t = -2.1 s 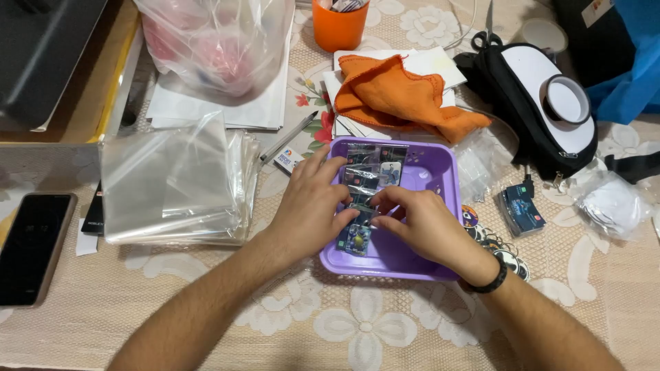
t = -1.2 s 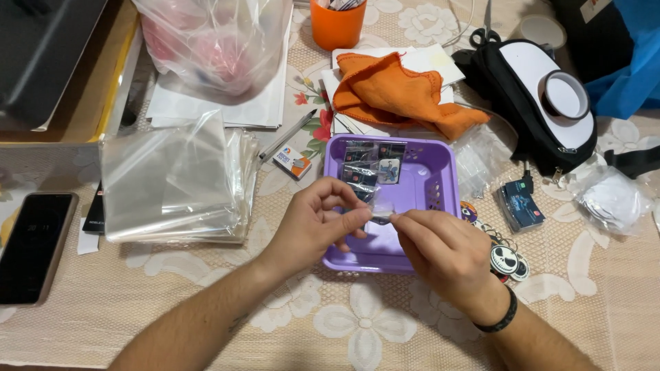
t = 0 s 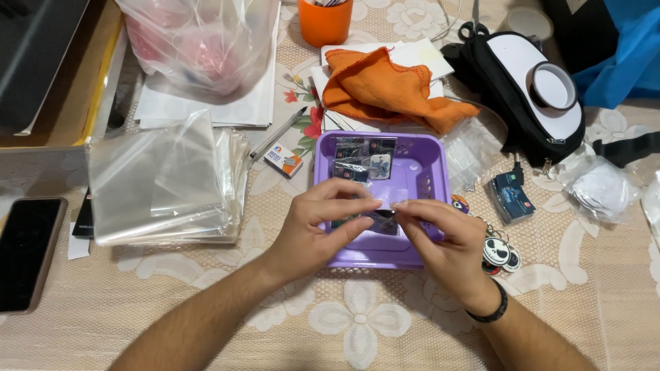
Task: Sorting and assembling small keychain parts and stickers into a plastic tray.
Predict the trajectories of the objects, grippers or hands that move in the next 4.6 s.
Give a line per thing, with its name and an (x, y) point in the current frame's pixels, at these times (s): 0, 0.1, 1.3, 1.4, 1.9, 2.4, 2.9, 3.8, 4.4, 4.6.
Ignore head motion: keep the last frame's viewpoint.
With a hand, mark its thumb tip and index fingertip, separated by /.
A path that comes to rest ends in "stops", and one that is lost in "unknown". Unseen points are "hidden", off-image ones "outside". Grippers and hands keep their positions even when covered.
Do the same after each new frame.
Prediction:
packaged keychain with dark card: (382, 222) (382, 223) (347, 220) (347, 224) (347, 229) (346, 235) (346, 241) stops
small clear plastic bag: hidden hidden hidden hidden hidden hidden hidden (477, 174) (455, 213) (464, 231)
left hand: (371, 219)/(381, 201) (370, 217)/(379, 201) (338, 205)/(330, 199) (341, 199)/(336, 179) (361, 230)/(371, 208) (392, 238)/(388, 195) (371, 270)/(367, 237) (357, 280)/(357, 257) (449, 224)/(477, 157) (449, 217)/(500, 195)
right hand: (400, 214)/(398, 205) (403, 213)/(400, 203) (380, 202)/(381, 197) (405, 194)/(404, 192) (438, 185)/(436, 179) (436, 185)/(435, 179) (527, 159)/(530, 156) (486, 157)/(481, 157) (479, 199)/(457, 223) (474, 205)/(472, 236)

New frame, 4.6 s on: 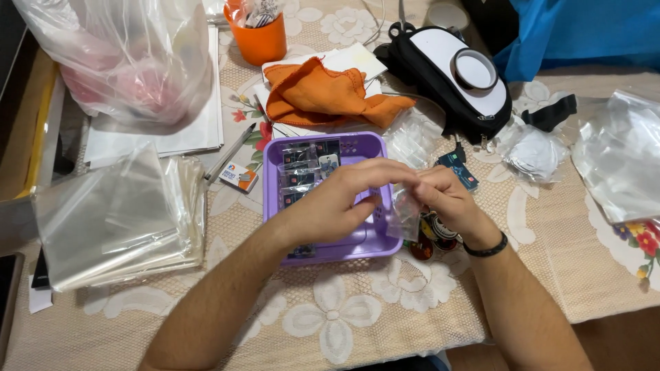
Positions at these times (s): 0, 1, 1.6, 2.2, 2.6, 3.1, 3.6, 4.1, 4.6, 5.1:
small clear plastic bag: (404, 210) (372, 164) (374, 174) (351, 168) (343, 167) (363, 172) (361, 170) (363, 176) (363, 175) (377, 173)
rectangular green picture keychain: (409, 221) (409, 221) (408, 213) (463, 138) (419, 119) (402, 140) (405, 147) (422, 143) (398, 164) (369, 169)
left hand: (384, 200)/(420, 171) (378, 145)/(385, 138) (377, 157)/(381, 140) (357, 143)/(359, 141) (341, 139)/(358, 134) (360, 166)/(363, 163) (363, 175)/(353, 171) (360, 180)/(356, 175) (360, 189)/(352, 175) (371, 181)/(374, 169)
right hand: (413, 186)/(419, 215) (459, 158)/(460, 153) (398, 245)/(406, 211) (484, 124)/(479, 124) (426, 110)/(435, 57) (432, 142)/(442, 117) (438, 150)/(456, 135) (453, 147)/(474, 131) (437, 168)/(449, 151) (402, 172)/(408, 149)

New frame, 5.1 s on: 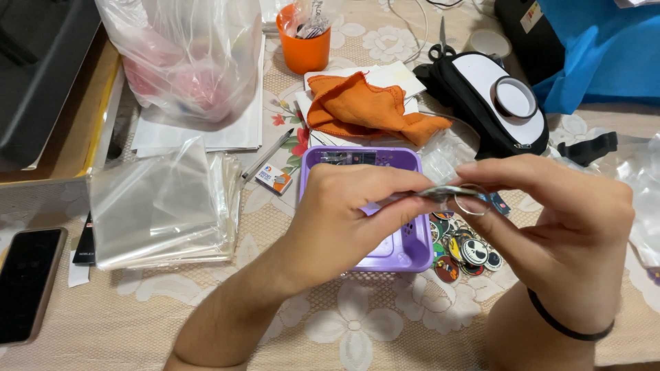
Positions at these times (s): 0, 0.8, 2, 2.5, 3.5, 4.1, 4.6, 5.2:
small clear plastic bag: (435, 194) (436, 161) (442, 168) (443, 156) (442, 173) (457, 154) (450, 174) (453, 169)
rectangular green picture keychain: (449, 192) (425, 178) (429, 188) (443, 172) (435, 199) (425, 188) (420, 196) (426, 174)
left hand: (431, 201)/(435, 190) (425, 175)/(430, 158) (431, 210)/(440, 163) (436, 224)/(441, 129) (432, 204)/(432, 154) (424, 186)/(419, 182) (418, 193)/(416, 190) (419, 178)/(418, 171)
right hand: (460, 195)/(468, 174) (455, 164)/(466, 146) (487, 141)/(498, 138) (457, 156)/(467, 156) (464, 154)/(468, 160) (495, 158)/(543, 123) (492, 181)/(479, 156) (458, 217)/(488, 177)

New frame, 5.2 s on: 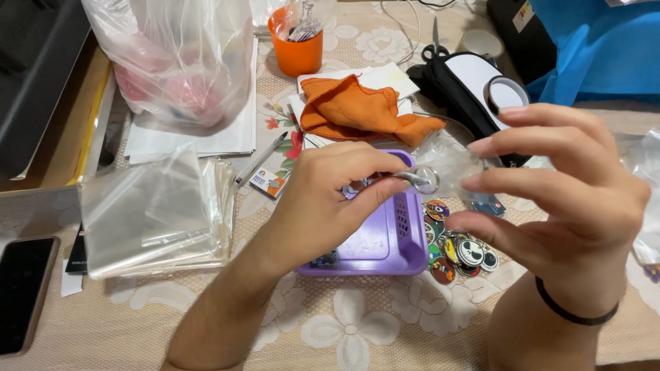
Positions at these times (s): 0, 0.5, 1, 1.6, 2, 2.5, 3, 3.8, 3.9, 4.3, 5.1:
small clear plastic bag: (441, 173) (448, 199) (440, 201) (443, 185) (436, 190) (434, 216) (430, 202) (377, 203) (377, 201) (377, 201) (394, 204)
rectangular green picture keychain: (415, 179) (419, 195) (423, 199) (417, 201) (416, 202) (432, 224) (425, 211) (370, 219) (370, 217) (371, 217) (388, 208)
small dark printed card: (487, 203) hidden hidden hidden hidden hidden hidden (481, 198) (482, 196) (500, 180) (434, 195)
left hand: (407, 183)/(407, 175) (411, 195)/(412, 188) (415, 196)/(421, 193) (411, 198)/(414, 186) (429, 212)/(427, 179) (438, 230)/(436, 205) (423, 188)/(429, 183) (371, 183)/(374, 190) (373, 184)/(373, 191) (378, 184)/(375, 194) (393, 201)/(395, 201)
right hand: (447, 222)/(476, 181) (436, 237)/(468, 218) (431, 241)/(442, 215) (458, 187)/(470, 187) (455, 192)/(466, 196) (441, 195)/(457, 193) (443, 190)/(452, 182) (486, 209)/(496, 209) (487, 207)/(498, 209) (506, 194)/(507, 197) (453, 201)/(465, 202)

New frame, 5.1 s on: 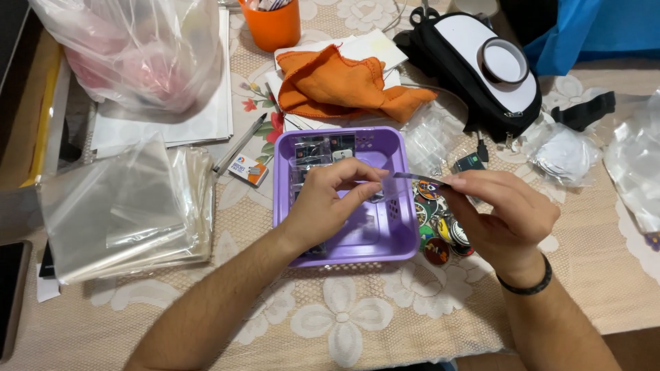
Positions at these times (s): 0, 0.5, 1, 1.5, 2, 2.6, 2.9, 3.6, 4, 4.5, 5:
small clear plastic bag: (379, 189) (383, 191) (387, 191) (389, 194) (385, 201) (385, 203) (385, 199) (389, 202) (393, 209) (390, 211) (390, 205)
rectangular green picture keychain: (373, 194) hidden hidden hidden (371, 211) (374, 212) (377, 204) (381, 205) (380, 211) (379, 217) (381, 212)
small dark printed card: (421, 178) (424, 180) (418, 186) (412, 191) (404, 196) (398, 198) (398, 194) (398, 198) (400, 207) (396, 210) (398, 202)
left hand: (378, 186)/(381, 185) (381, 188)/(385, 187) (383, 192)/(384, 189) (384, 195)/(388, 190) (385, 198)/(390, 195) (387, 197)/(393, 190) (377, 216)/(387, 199) (379, 213)/(394, 193) (390, 207)/(402, 198) (386, 205)/(396, 200) (385, 201)/(393, 196)
right hand: (442, 183)/(455, 184) (453, 183)/(465, 185) (438, 190)/(452, 187) (435, 200)/(440, 191) (424, 203)/(425, 195) (414, 195)/(411, 194) (423, 189)/(419, 189) (424, 197)/(416, 205) (424, 222)/(413, 222) (418, 222)/(408, 223) (423, 212)/(420, 208)

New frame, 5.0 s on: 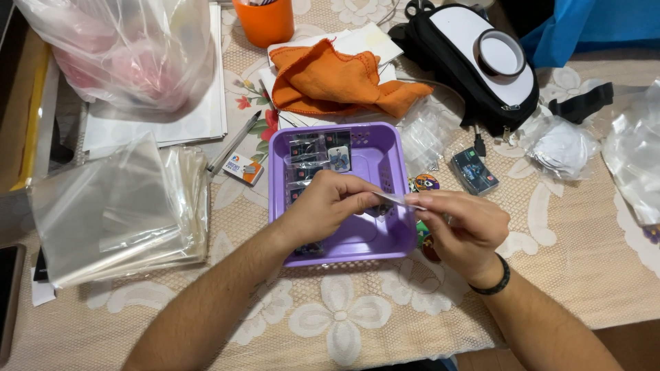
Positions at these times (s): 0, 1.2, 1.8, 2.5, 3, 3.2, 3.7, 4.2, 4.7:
small clear plastic bag: (387, 202) (386, 203) (385, 184) (382, 177) (382, 178) (384, 179) (381, 176) (394, 206) (379, 202)
rectangular green picture keychain: (377, 208) (375, 204) (371, 187) (366, 176) (366, 175) (367, 175) (363, 180) (393, 215) (373, 209)
small dark printed card: (394, 199) (397, 202) (400, 183) (391, 178) (387, 178) (385, 178) (379, 174) (396, 207) (378, 203)
left hand: (381, 197)/(389, 192) (381, 214)/(391, 193) (370, 192)/(377, 164) (363, 176)/(360, 156) (366, 177)/(360, 157) (366, 177)/(360, 156) (364, 184)/(362, 161) (393, 210)/(394, 182) (382, 197)/(378, 187)
right hand: (420, 208)/(417, 204) (414, 205)/(418, 208) (423, 184)/(433, 179) (408, 188)/(421, 178) (406, 189)/(413, 171) (404, 193)/(408, 173) (439, 163)/(427, 155) (399, 191)/(396, 180) (391, 198)/(401, 174)

